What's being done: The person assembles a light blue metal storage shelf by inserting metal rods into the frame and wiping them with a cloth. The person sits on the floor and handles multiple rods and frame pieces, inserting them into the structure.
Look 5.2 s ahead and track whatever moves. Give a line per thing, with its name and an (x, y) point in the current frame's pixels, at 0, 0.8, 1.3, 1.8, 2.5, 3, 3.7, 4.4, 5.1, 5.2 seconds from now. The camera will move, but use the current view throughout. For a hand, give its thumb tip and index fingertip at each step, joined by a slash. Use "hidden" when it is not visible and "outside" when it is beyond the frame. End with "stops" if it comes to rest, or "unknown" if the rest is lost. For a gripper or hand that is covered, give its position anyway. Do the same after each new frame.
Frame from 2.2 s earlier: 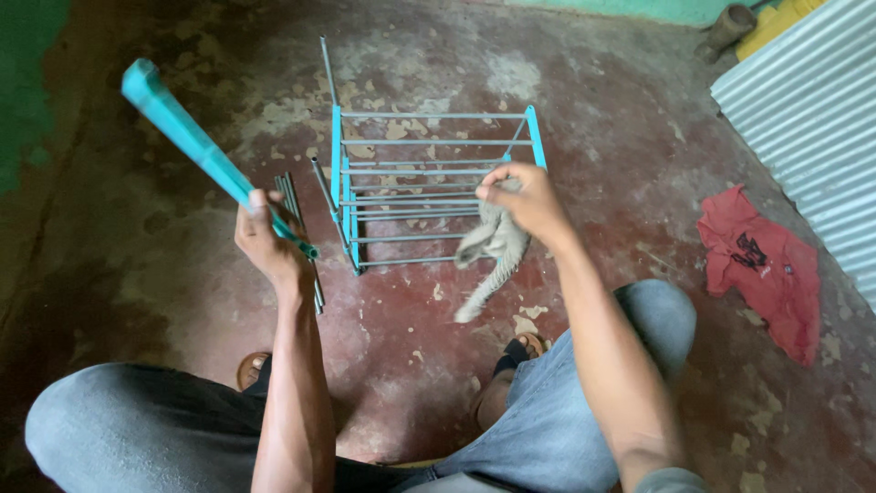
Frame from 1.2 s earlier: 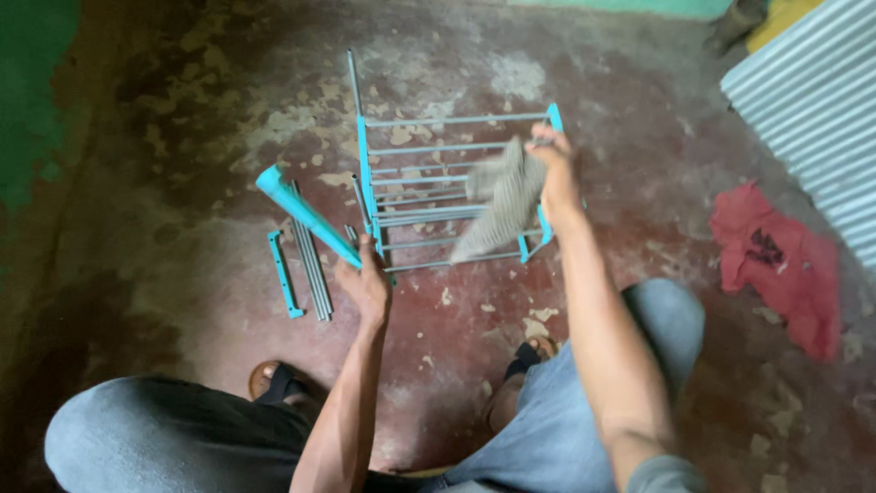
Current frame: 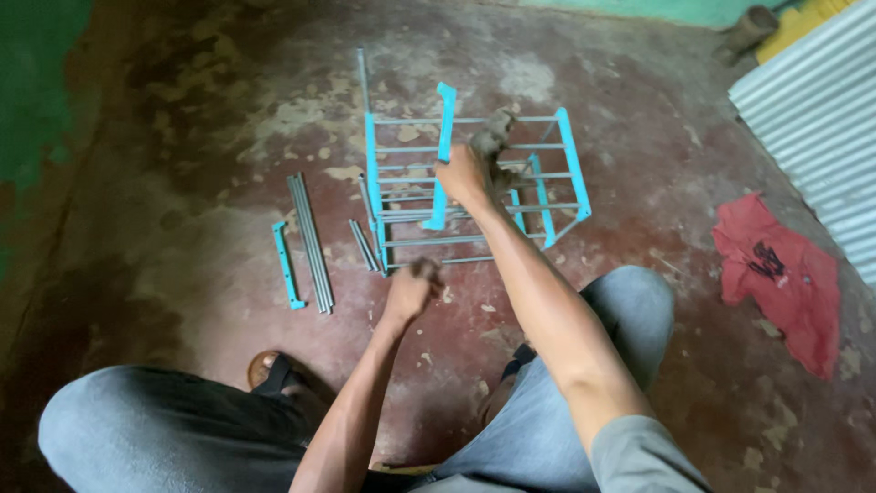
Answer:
bundle of long metal rods: (311, 244) (311, 244) (278, 221) (280, 220) (282, 201) (290, 209) (276, 218) stops
pair of short metal rods: (364, 245) (342, 227) (341, 228) (341, 228) (326, 236) (327, 235) (316, 238) (310, 245) stops
left hand: (433, 261)/(439, 274) (343, 230)/(343, 234) (322, 244)/(319, 238) (322, 267)/(323, 271) (315, 267)/(302, 256) (319, 269)/(308, 257) (296, 275)/(289, 265) (307, 272)/(294, 252) (314, 266)/(319, 261) (313, 270)/(319, 258)
right hand: (437, 162)/(441, 165) (348, 251)/(352, 248) (342, 253)/(349, 241) (359, 253)/(361, 244) (347, 272)/(345, 255) (348, 272)/(347, 252) (341, 269)/(337, 255) (328, 267)/(326, 256) (332, 276)/(330, 273) (331, 276)/(328, 273)

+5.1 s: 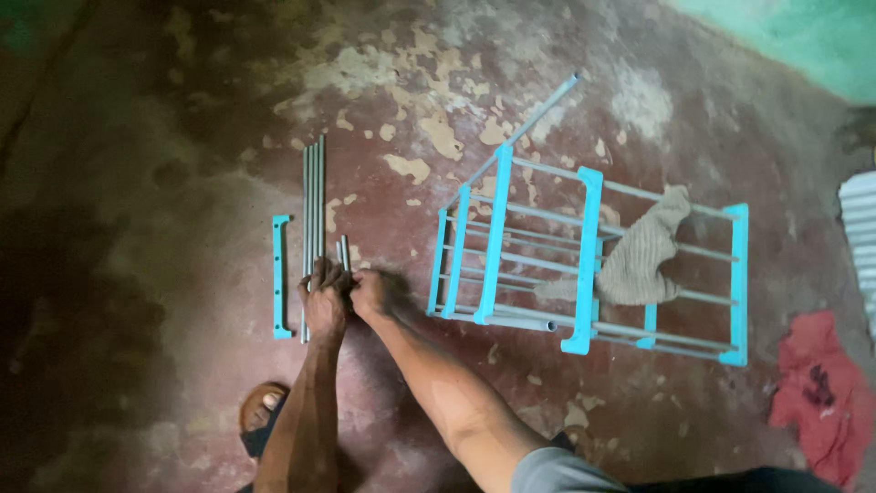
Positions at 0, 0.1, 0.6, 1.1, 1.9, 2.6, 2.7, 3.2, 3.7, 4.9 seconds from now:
light blue plastic frame bar: (279, 277) (279, 277) (279, 277) (279, 277) (279, 277) (279, 277) (279, 277) (279, 277) (277, 270) (276, 340)
pair of short metal rods: (344, 260) (348, 260) (353, 271) (352, 277) (358, 285) (364, 272) (363, 273) (355, 265) (349, 274) (349, 274)
left hand: (345, 284)/(351, 275) (343, 289)/(353, 274) (343, 297)/(340, 268) (317, 300)/(315, 272) (320, 300)/(321, 280) (328, 309)/(310, 281) (329, 306)/(309, 279) (335, 299)/(310, 273) (278, 298)/(271, 294) (446, 329)/(458, 321)
right hand: (357, 287)/(354, 281) (356, 287)/(352, 281) (354, 290)/(359, 289) (366, 286)/(366, 281) (385, 289)/(375, 280) (384, 300)/(411, 265) (379, 296)/(406, 258) (377, 295)/(395, 253) (374, 316)/(392, 271) (519, 403)/(522, 410)

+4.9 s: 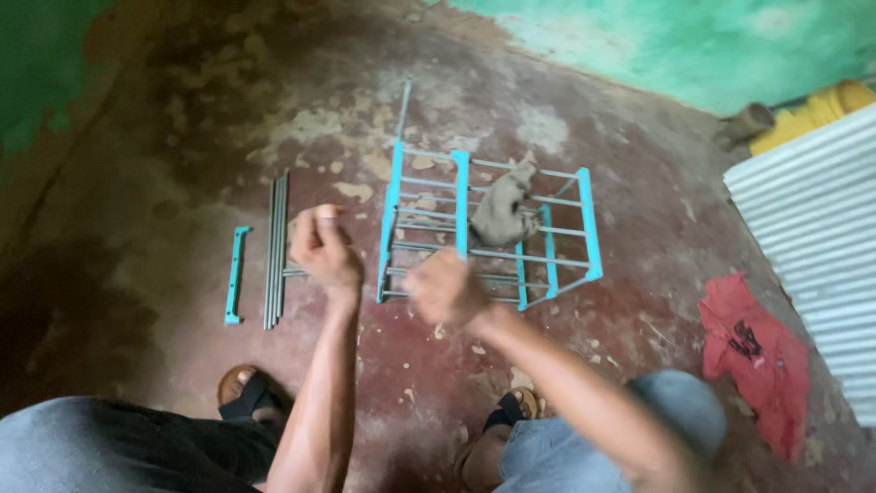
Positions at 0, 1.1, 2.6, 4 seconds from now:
light blue plastic frame bar: (463, 205) (475, 183) (472, 198) (470, 226)
grey knitted cloth: (505, 208) (499, 201) (506, 231) (513, 248)
left hand: (324, 207)/(340, 211) (469, 218)/(467, 216) (468, 228)/(480, 242) (447, 251)/(471, 244)
right hand: (406, 277)/(411, 284) (516, 206)/(509, 198) (536, 234)/(541, 203) (538, 230)/(540, 210)

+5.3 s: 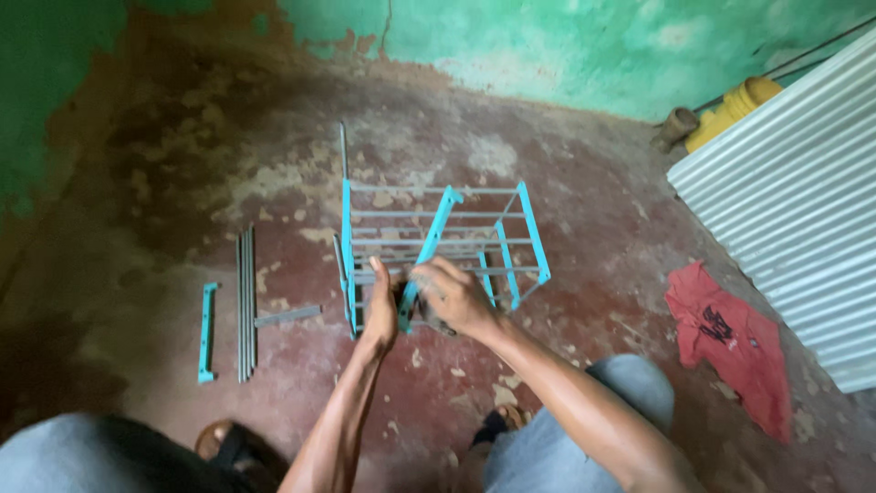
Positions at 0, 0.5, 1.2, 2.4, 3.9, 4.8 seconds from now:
light blue plastic frame bar: (428, 252) (431, 259) (430, 258) (424, 278) (419, 289) (428, 296)
grey knitted cloth: (438, 304) (445, 289) (449, 294) (444, 326) (442, 274) (456, 289)
left hand: (374, 260)/(424, 283) (377, 263)/(428, 289) (402, 279)/(418, 298) (414, 300)/(425, 303) (411, 328)/(411, 331) (416, 339)/(412, 307)
right hand: (428, 277)/(420, 260) (436, 271)/(428, 254) (435, 270)/(427, 253) (437, 298)/(414, 282) (440, 259)/(427, 242) (450, 254)/(439, 240)

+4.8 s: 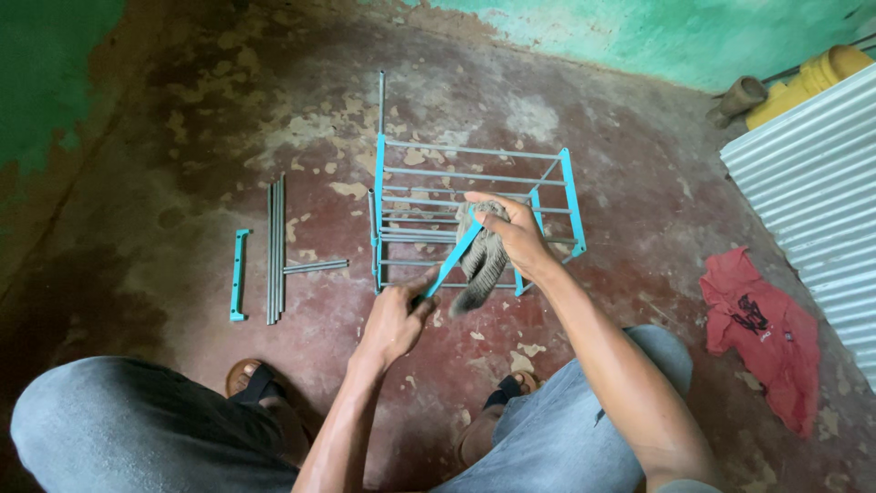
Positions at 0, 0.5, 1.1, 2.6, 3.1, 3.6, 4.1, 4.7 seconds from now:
light blue plastic frame bar: (453, 257) (454, 260) (443, 261) (439, 303) (426, 301) (435, 313) (419, 319) (399, 325)
grey knitted cloth: (482, 253) (490, 248) (466, 268) (473, 253) (461, 269) (457, 251) (445, 285) (467, 227)
left hand: (436, 300)/(435, 267) (426, 304)/(433, 268) (437, 272)/(429, 311) (432, 274)/(432, 318) (419, 267)/(417, 309) (426, 267)/(449, 295) (417, 268)/(433, 291) (406, 259)/(413, 292)
right hand: (480, 216)/(470, 201) (488, 216)/(481, 205) (478, 213)/(467, 222) (463, 215)/(465, 224) (447, 231)/(450, 235) (449, 237)/(452, 231) (444, 246)/(435, 230) (449, 253)/(438, 246)

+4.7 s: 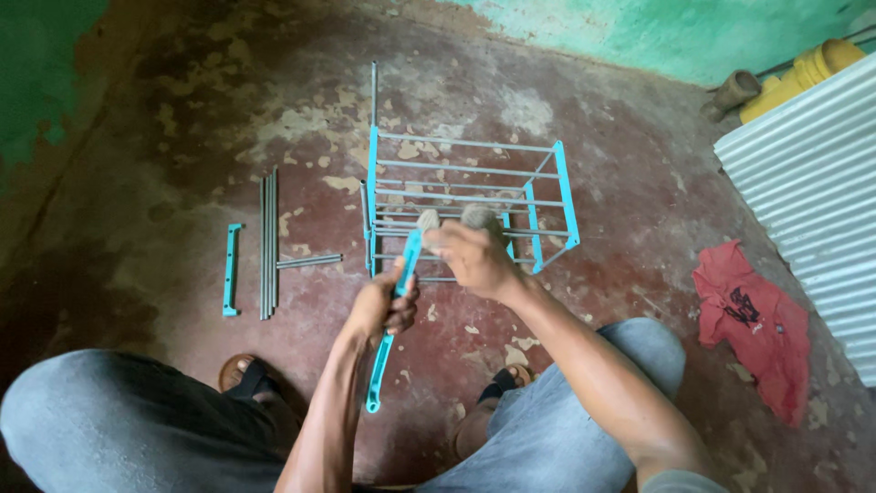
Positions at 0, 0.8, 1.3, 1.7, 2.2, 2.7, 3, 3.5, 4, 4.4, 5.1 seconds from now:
light blue plastic frame bar: (391, 322) (384, 298) (404, 275) (378, 296) (387, 275) (391, 277) (384, 269) (379, 296) (381, 288) (385, 304) (386, 297)
grey knitted cloth: (458, 223) (446, 280) (447, 295) (447, 306) (439, 310) (458, 322) (442, 312) (427, 263) (422, 338) (486, 232) (427, 298)
left hand: (398, 256)/(406, 288) (413, 258)/(415, 262) (419, 278)/(412, 263) (409, 257)/(405, 260) (416, 275)/(418, 259) (418, 283)/(423, 267) (411, 270)/(412, 262) (405, 256)/(407, 263) (417, 265)/(417, 264) (402, 258)/(402, 282) (416, 262)/(417, 274)
right hand: (441, 250)/(429, 242) (431, 266)/(429, 233) (430, 296)/(420, 262) (426, 271)/(421, 262) (436, 266)/(431, 254) (439, 273)/(434, 260) (429, 279)/(425, 258) (429, 277)/(418, 265) (432, 269)/(425, 256) (426, 271)/(419, 258) (432, 270)/(426, 256)

